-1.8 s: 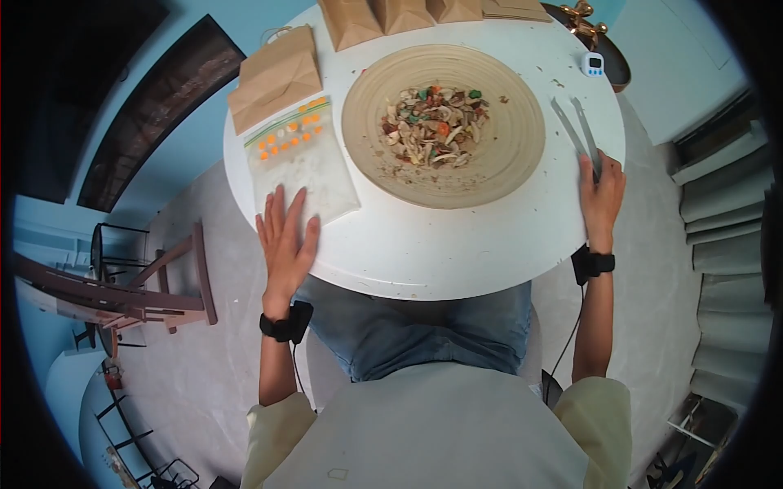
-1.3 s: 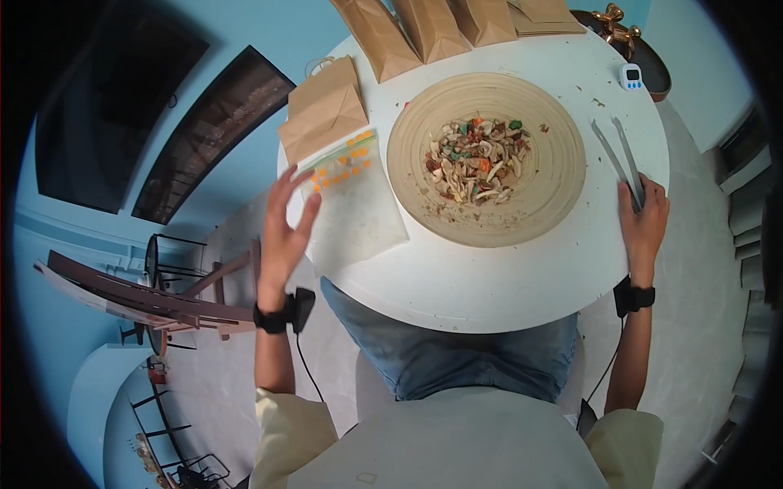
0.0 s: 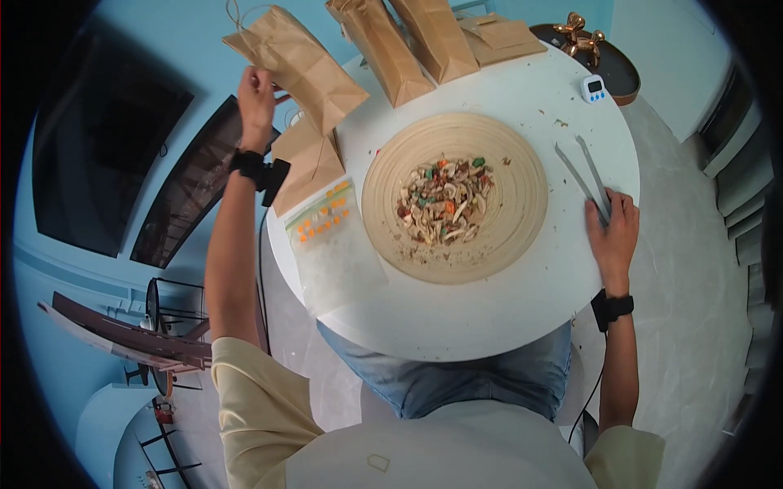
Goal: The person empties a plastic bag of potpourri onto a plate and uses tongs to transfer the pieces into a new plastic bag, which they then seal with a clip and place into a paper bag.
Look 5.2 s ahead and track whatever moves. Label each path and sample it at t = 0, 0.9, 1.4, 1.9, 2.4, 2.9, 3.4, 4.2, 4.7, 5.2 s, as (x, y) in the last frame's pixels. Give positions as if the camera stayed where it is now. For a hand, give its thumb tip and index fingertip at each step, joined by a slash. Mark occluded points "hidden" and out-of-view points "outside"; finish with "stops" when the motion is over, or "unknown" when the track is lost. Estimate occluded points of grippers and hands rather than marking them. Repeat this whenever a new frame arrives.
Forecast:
brown paper bag with orange tape: (300, 67) (246, 298) (266, 328) (290, 307) (358, 294) (375, 284) (352, 309) (328, 323) (300, 319) (300, 329)
left hand: (264, 68)/(270, 74) (250, 337)/(248, 324) (311, 369)/(295, 360) (315, 387)/(299, 351) (300, 317)/(312, 303) (306, 327)/(326, 311) (280, 342)/(302, 317) (265, 359)/(276, 334) (234, 378)/(239, 352) (220, 389)/(228, 366)
right hand: (593, 206)/(607, 191) (597, 205)/(619, 180) (333, 374)/(293, 351) (372, 360)/(353, 356) (433, 380)/(428, 381) (461, 373)/(467, 363) (436, 395)/(435, 388) (395, 329)/(372, 304) (348, 322)/(340, 297) (336, 307)/(334, 294)

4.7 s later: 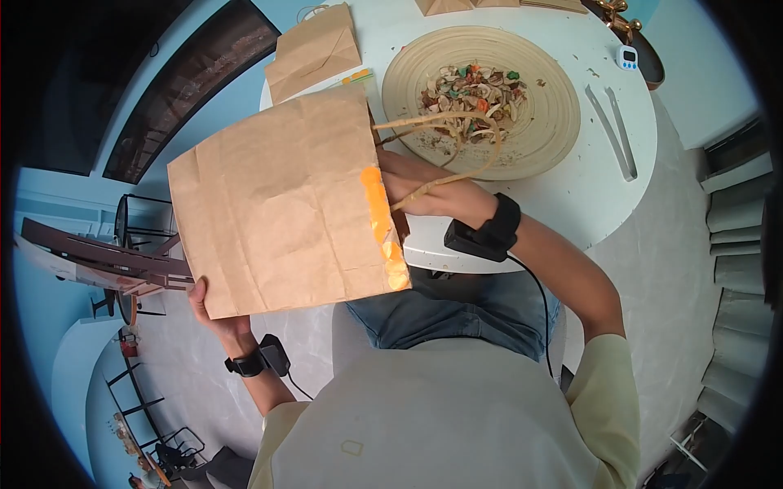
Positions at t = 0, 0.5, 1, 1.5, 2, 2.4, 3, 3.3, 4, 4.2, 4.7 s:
brown paper bag with orange tape: (288, 205) (286, 216) (302, 213) (297, 210) (300, 213) (302, 215) (231, 206) (207, 207) (205, 157) (226, 146) (281, 137)
clear zip bag with orange dots: hidden hidden hidden hidden hidden hidden (334, 185) (361, 159) (339, 165) (348, 166) (371, 159)
left hand: (196, 283)/(205, 252) (178, 296)/(191, 268) (195, 279)/(209, 254) (193, 275)/(205, 248) unknown
right hand: (357, 201)/(347, 175) (340, 186)/(336, 177) (345, 173)/(342, 169) (346, 156)/(346, 161) (344, 173)/(348, 163) (342, 196)/(340, 185) (347, 171)/(341, 159) (386, 138)/(376, 129) (358, 160)/(369, 133) (358, 169)/(371, 116) (319, 226)/(311, 158)

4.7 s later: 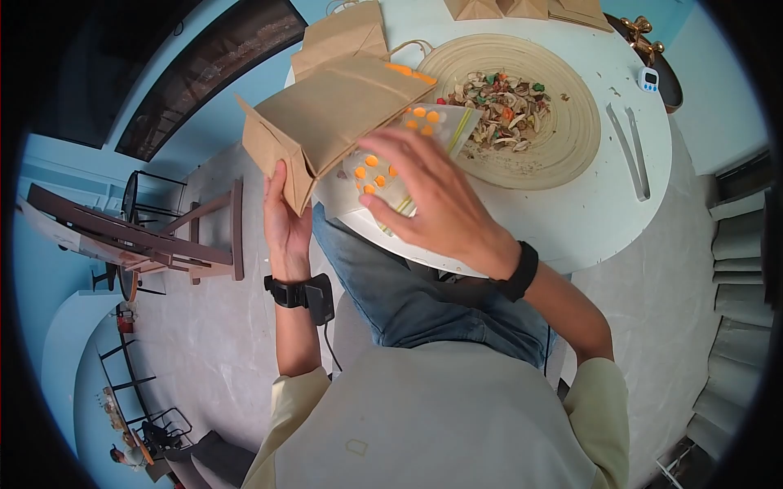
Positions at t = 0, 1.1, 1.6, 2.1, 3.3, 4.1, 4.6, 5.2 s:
brown paper bag with orange tape: (328, 120) (344, 116) (282, 79) (343, 50) (376, 46) (377, 37) (348, 42) (351, 38)
clear zip bag with orange dots: (398, 153) (398, 153) (398, 153) (398, 153) (389, 122) stops
left hand: (273, 166)/(276, 150) (259, 189)/(273, 169) (228, 127)/(228, 118) (300, 56)/(292, 57) (333, 64)/(314, 45) (344, 50)/(338, 54) (298, 56)/(292, 61) (307, 61)/(303, 63)
right hand: (370, 200)/(373, 138) (404, 148)/(409, 125) (433, 193)/(428, 157) (449, 217)/(444, 181) (422, 181)/(439, 127) (424, 189)/(439, 133) stops

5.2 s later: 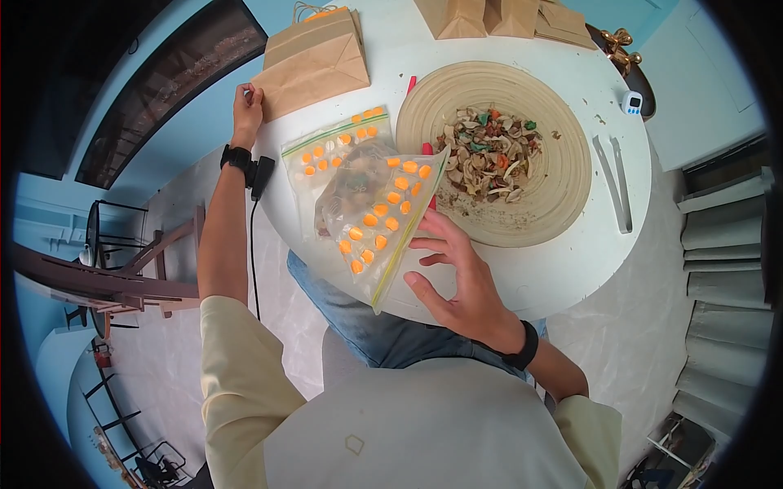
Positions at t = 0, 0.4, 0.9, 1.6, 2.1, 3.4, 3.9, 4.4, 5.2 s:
clear zip bag with orange dots: (377, 214) (377, 213) (376, 206) (324, 184) (347, 193) (375, 215) (384, 192) (390, 183) (393, 155)
red sealing clip: (428, 171) (428, 171) (428, 171) (435, 199) (401, 191) (413, 186) stops
left hand: (260, 87)/(256, 90) (241, 76)/(235, 76) (372, 217)/(365, 226) (282, 155)/(293, 174) (310, 174)/(318, 191) (376, 202)/(367, 221) (290, 209)/(264, 172) (402, 258)/(331, 160) (390, 253)/(329, 182)
right hand: (412, 279)/(428, 212) (414, 279)/(432, 211) (426, 261)/(427, 209) (427, 216)/(438, 185) (404, 222)/(406, 195) (406, 227)/(410, 228) (441, 201)/(446, 200) (403, 283)/(428, 249) (403, 233)/(412, 225)

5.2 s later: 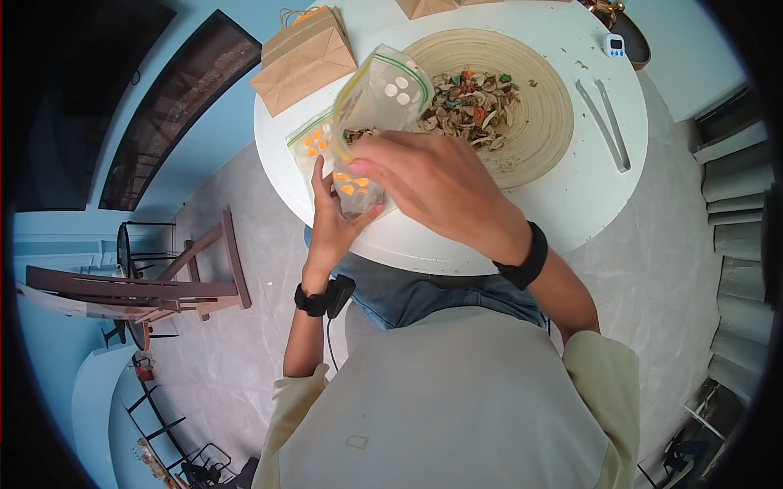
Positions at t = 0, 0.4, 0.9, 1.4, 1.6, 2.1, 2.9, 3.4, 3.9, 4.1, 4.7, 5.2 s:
clear zip bag with orange dots: (373, 122) (293, 116) (356, 126) (368, 79) (389, 79) (395, 80) (395, 80) (398, 80) (401, 75) (404, 71) (425, 62) (434, 58)
red sealing clip: (377, 138) (377, 138) (377, 138) (395, 159) (389, 161) (375, 180) (530, 160) (524, 114) (521, 113) (528, 115) (550, 132) (547, 137)
left hand: (384, 209)/(324, 155) (292, 211)/(328, 180) (272, 141)/(314, 122) (287, 70)/(319, 69) (320, 53)/(341, 60) (330, 52)/(351, 62) (330, 48)/(352, 57) (333, 45)/(353, 53) (339, 37)/(359, 46) (345, 30)/(362, 40) (399, 8)/(380, 13) outside/(394, 1)
right hand: (364, 171)/(372, 164) (303, 198)/(288, 184) (437, 144)/(436, 130) (417, 220)/(412, 193) (405, 208)/(401, 182) (418, 205)/(407, 180) (547, 194)/(549, 173) (541, 136)/(539, 120) (536, 133)/(534, 118) (542, 136)/(542, 121) (561, 152)/(563, 138) (559, 158)/(558, 143)

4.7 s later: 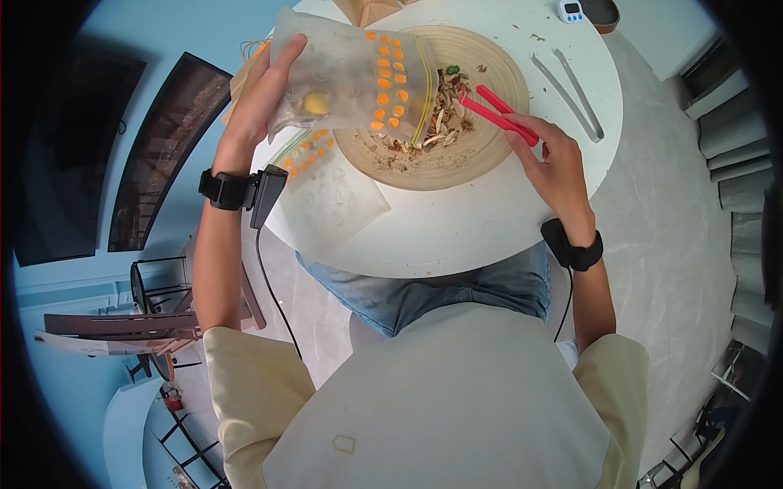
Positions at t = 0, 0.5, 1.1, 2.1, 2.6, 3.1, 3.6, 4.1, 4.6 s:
clear zip bag with orange dots: (352, 77) (358, 71) (343, 58) (325, 59) (309, 88) (270, 176) (301, 204) (323, 211) (318, 221)
red sealing clip: (499, 115) (496, 121) (497, 123) (497, 125) (494, 131) (433, 215) (430, 208) (437, 208) (437, 208)
left hand: (307, 36)/(305, 40) (312, 18)/(313, 25) outside (232, 32)/(260, 31) (224, 93)/(250, 81) (234, 225)/(244, 198) (266, 256)/(273, 226) (292, 263)/(301, 242) (282, 278)/(294, 273)
right hand: (511, 135)/(513, 118) (510, 141)/(508, 125) (511, 142)/(508, 126) (511, 146)/(509, 128) (508, 151)/(506, 134) (450, 234)/(442, 220) (443, 231)/(436, 210) (357, 266)/(369, 257) (369, 269)/(368, 259)

